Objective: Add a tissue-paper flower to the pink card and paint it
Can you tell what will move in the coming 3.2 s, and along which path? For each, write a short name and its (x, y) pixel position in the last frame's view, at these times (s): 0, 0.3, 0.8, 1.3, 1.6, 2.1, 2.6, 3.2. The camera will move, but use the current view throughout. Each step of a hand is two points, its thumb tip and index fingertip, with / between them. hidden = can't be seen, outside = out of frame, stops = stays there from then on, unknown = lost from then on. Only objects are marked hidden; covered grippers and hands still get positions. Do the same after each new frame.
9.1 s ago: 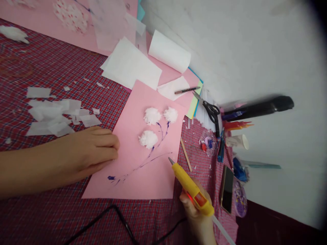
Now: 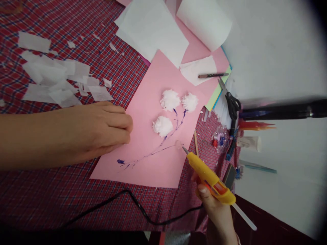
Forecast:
yellow hot glue gun: (210, 178) (214, 178) (205, 180) (266, 196) outside (216, 192) (207, 170) (210, 168)
right hand: (197, 184)/(194, 181) (199, 182)/(198, 180) (191, 183)/(192, 179) (310, 206)/(253, 191) outside (231, 194)/(207, 180) (214, 168)/(193, 169) (212, 164)/(193, 169)

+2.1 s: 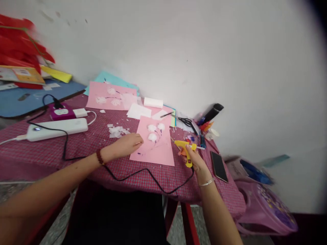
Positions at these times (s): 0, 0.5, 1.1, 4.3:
right hand: (186, 144)/(182, 149) (181, 143)/(178, 152) (180, 142)/(178, 152) (179, 134)/(179, 136)

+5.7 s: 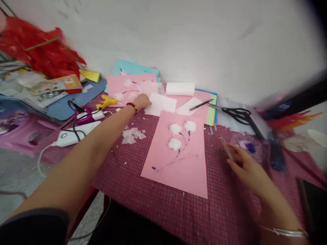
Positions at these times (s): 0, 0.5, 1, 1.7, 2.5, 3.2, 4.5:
wooden stick: hidden (233, 157) (229, 161) (228, 160) (228, 162) (224, 163) (224, 163)
stack of white tissue sheets: (161, 105) (161, 105) (162, 107) (138, 85) (136, 110) stops
thin translucent tissue sheet: (150, 88) (150, 88) (150, 88) (150, 88) (162, 91) (178, 76) (190, 236)
left hand: (150, 106)/(150, 106) (143, 90)/(145, 88) (158, 102)/(164, 94) (132, 79)/(138, 79) (161, 88)/(161, 85) (181, 73)/(177, 71) (177, 244)/(184, 210)

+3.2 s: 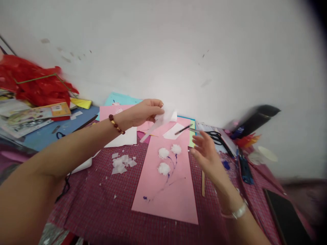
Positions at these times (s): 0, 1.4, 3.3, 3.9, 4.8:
thin translucent tissue sheet: (160, 120) outside hidden outside (171, 220)
left hand: (163, 114)/(160, 113) outside/(173, 238) unknown
right hand: (192, 149)/(199, 133) outside/(190, 230) unknown

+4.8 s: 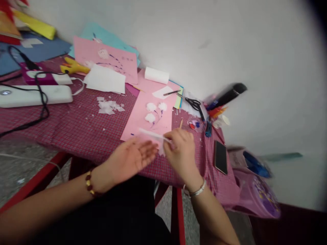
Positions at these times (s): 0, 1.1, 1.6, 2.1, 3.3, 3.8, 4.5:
thin translucent tissue sheet: (154, 140) (124, 102) (124, 111) (109, 106) (111, 113) (121, 119) (123, 119)
black scissors: (193, 103) (190, 102) hidden hidden (147, 138) (145, 135) (145, 134)
left hand: (144, 141)/(150, 142) (127, 104)/(127, 103) (127, 111)/(126, 108) (120, 112)/(117, 109) (114, 110)/(113, 107) (118, 114)/(122, 114) (125, 118)/(126, 116)
right hand: (167, 140)/(163, 141) (195, 104)/(192, 100) unknown

